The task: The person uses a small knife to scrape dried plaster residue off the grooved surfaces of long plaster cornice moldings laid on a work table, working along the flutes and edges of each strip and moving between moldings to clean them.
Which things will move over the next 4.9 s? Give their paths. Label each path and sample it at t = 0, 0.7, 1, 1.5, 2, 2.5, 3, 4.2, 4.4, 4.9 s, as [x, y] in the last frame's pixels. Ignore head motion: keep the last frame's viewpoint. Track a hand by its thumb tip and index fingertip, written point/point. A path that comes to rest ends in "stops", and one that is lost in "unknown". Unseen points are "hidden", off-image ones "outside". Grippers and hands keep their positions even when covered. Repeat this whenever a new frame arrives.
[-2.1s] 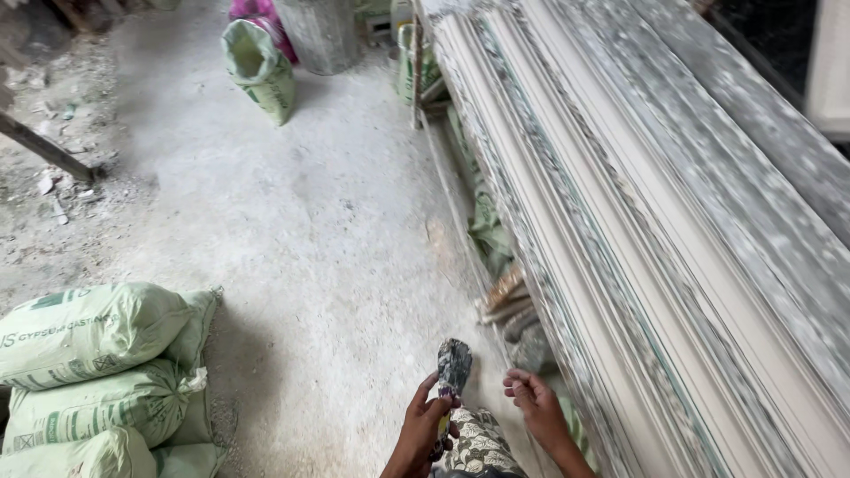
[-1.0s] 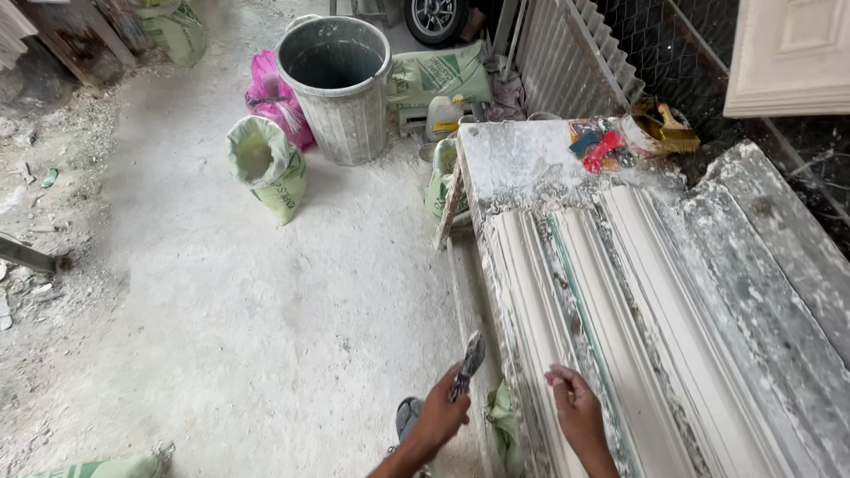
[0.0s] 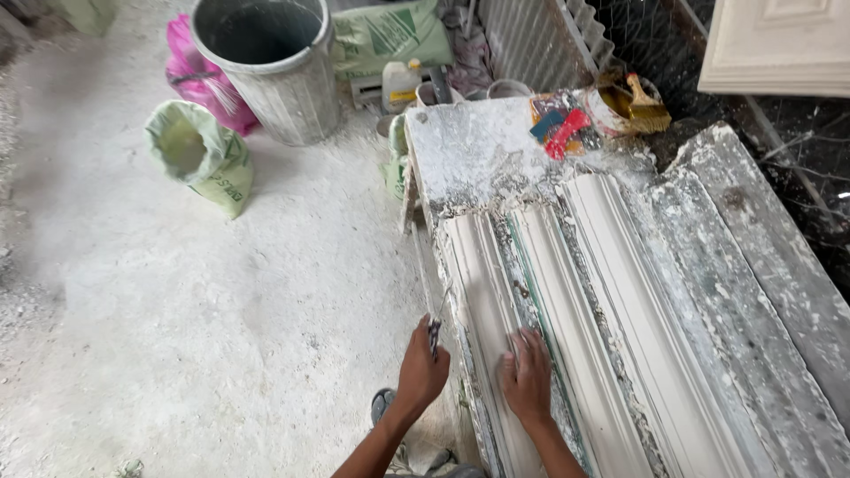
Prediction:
small plaster-crusted knife with purple handle: [436, 329] [460, 282] [452, 262] [454, 266] [433, 259] [438, 328] [448, 371] [474, 401] [485, 438] [472, 376]
left hand: [440, 348]/[425, 317] [471, 317]/[454, 291] [459, 296]/[447, 277] [452, 280]/[442, 264] [433, 272]/[425, 256] [414, 341]/[423, 323] [423, 375]/[443, 362] [475, 432]/[463, 407] [487, 467]/[471, 436] [474, 396]/[459, 372]
right hand: [507, 349]/[512, 329] [496, 354]/[506, 333] [496, 356]/[507, 335] [496, 354]/[507, 335] [496, 355]/[507, 333] [495, 359]/[504, 339] [522, 472]/[538, 467] [509, 451]/[526, 419] stops

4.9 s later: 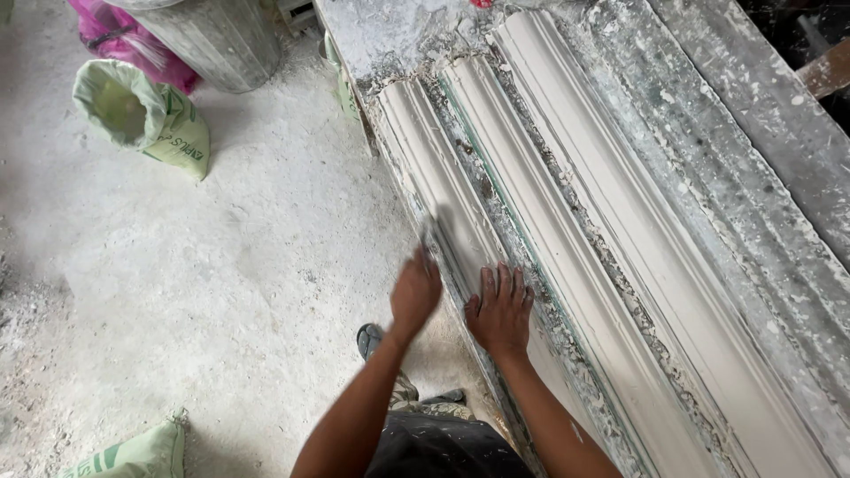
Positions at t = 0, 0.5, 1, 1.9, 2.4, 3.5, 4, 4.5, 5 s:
small plaster-crusted knife with purple handle: [429, 239] [412, 201] [416, 198] [436, 260] [465, 319] outside outside outside outside
left hand: [433, 255]/[417, 240] [424, 226]/[413, 219] [425, 214]/[415, 209] [408, 251]/[420, 259] [434, 310]/[450, 315] outside outside outside outside
right hand: [476, 298]/[489, 268] [479, 298]/[491, 270] [482, 300]/[495, 273] [473, 446]/[509, 449] outside outside outside outside outside

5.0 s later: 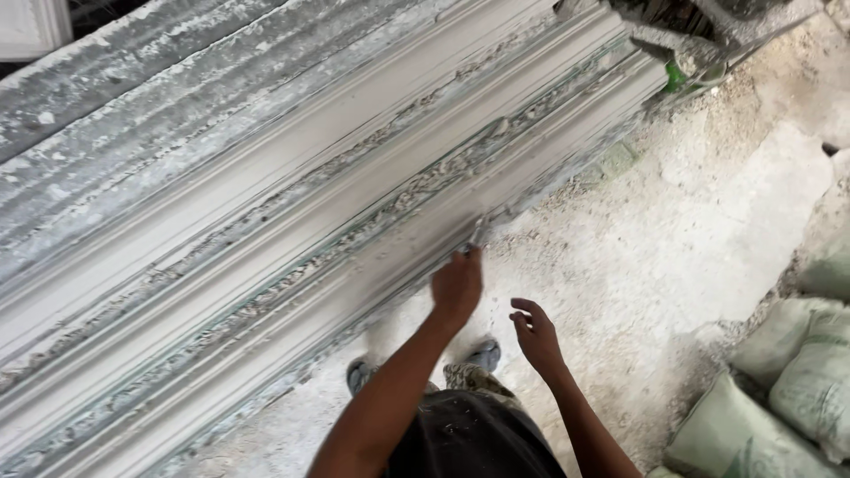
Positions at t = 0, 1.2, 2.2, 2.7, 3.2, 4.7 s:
small plaster-crusted knife with purple handle: [474, 238] [481, 240] [599, 138] [633, 119] [641, 132] [512, 166]
left hand: [473, 264]/[473, 257] [480, 274]/[480, 253] [605, 156]/[602, 148] [634, 140]/[632, 133] [643, 148]/[642, 139] [490, 182]/[499, 176]
right hand: [516, 314]/[512, 301] [601, 221]/[591, 214] [646, 125]/[642, 109] [654, 126]/[644, 117] [665, 134]/[653, 129] [594, 140]/[635, 100]

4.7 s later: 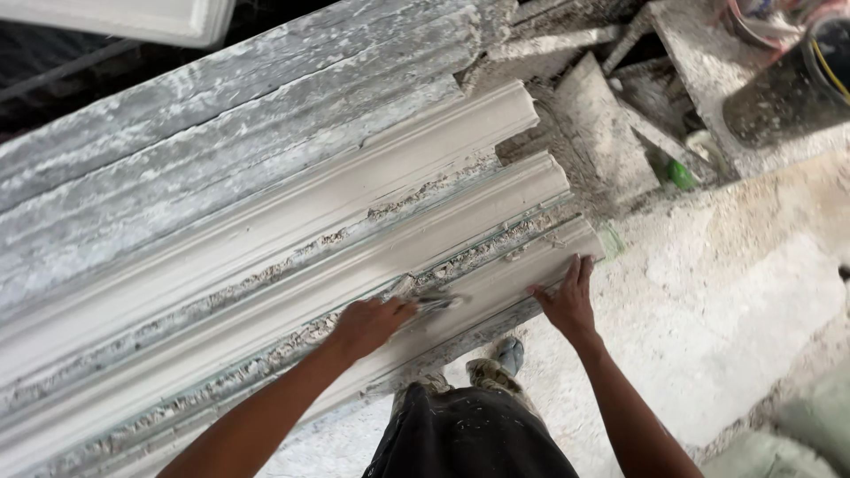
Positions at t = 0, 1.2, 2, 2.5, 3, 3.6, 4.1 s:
small plaster-crusted knife with purple handle: [428, 304] hidden [408, 349] [456, 306] [466, 295] [422, 312] [409, 322]
left hand: [399, 320]/[412, 312] [579, 224]/[575, 226] [427, 359]/[419, 359] [442, 338]/[421, 308] [455, 324]/[439, 305] [417, 347]/[395, 324] [404, 347]/[382, 327]
right hand: [526, 287]/[580, 251] [526, 293]/[581, 257] [439, 388]/[413, 333] [474, 312]/[449, 294] [487, 291]/[459, 288] [440, 311]/[414, 308] [426, 325]/[399, 314]

